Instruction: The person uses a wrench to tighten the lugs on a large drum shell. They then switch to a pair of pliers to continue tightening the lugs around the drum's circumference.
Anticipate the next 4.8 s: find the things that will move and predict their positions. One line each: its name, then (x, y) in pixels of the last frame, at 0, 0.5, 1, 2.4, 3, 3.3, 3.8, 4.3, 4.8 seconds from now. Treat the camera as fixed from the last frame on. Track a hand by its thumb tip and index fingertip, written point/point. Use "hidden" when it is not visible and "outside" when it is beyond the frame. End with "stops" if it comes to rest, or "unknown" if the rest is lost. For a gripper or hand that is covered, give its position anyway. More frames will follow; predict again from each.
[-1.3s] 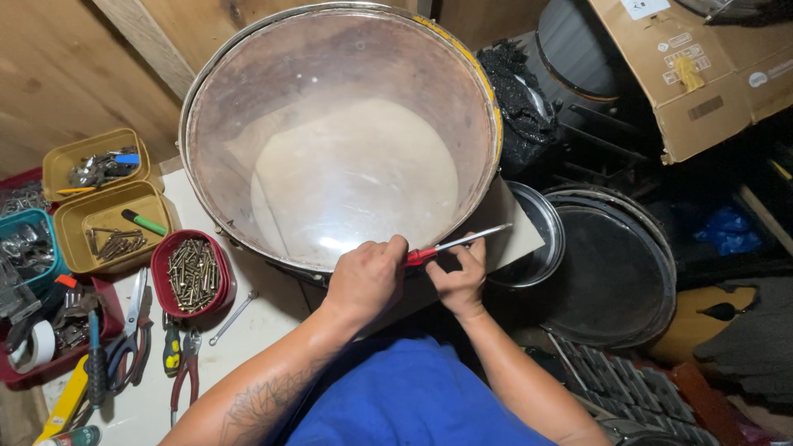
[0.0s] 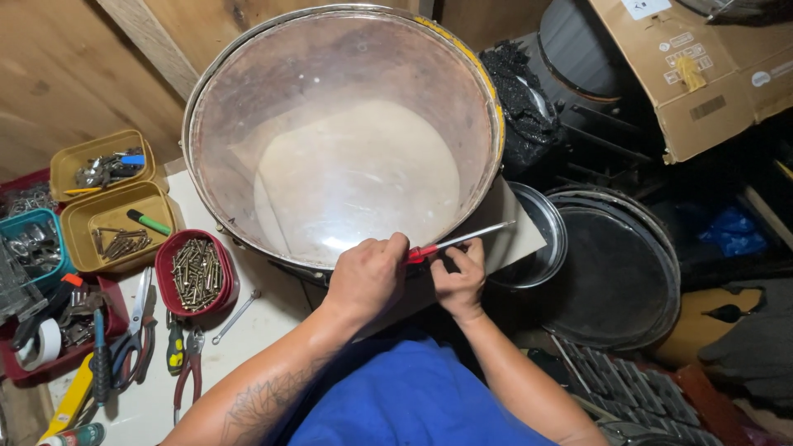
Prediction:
right hand: (437, 259)/(444, 259) (437, 259)/(448, 259) (434, 256)/(446, 259) (434, 254)/(444, 257) (438, 256)/(441, 258) (458, 264)/(463, 254) (458, 253)/(458, 249) (439, 249)/(444, 244) (450, 243)/(452, 247)

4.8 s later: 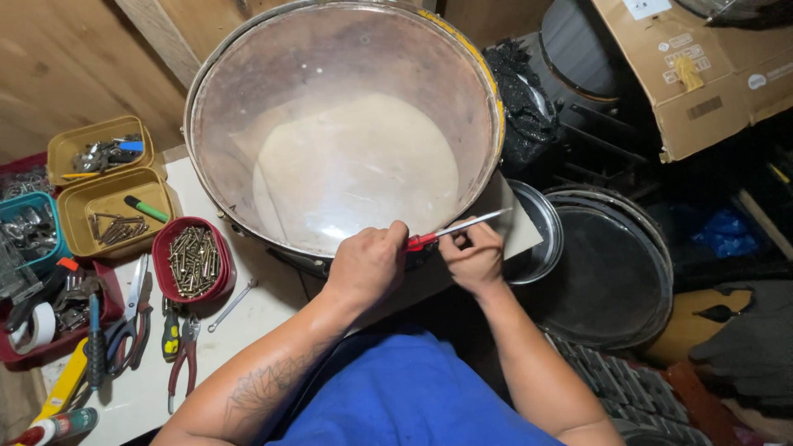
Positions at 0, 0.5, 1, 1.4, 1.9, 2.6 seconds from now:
red-handled screwdriver: (444, 232) (443, 231) (428, 223) (420, 233) (425, 233) (426, 229)
left hand: (395, 241)/(397, 246) (397, 244)/(395, 247) (389, 247)/(383, 243) (379, 257)/(374, 254) (382, 252)/(377, 250) (381, 254)/(374, 246)
right hand: (447, 232)/(449, 235) (449, 243)/(450, 241) (437, 241)/(442, 232) (433, 242)/(440, 236) (442, 241)/(445, 234) (439, 233)/(442, 235)

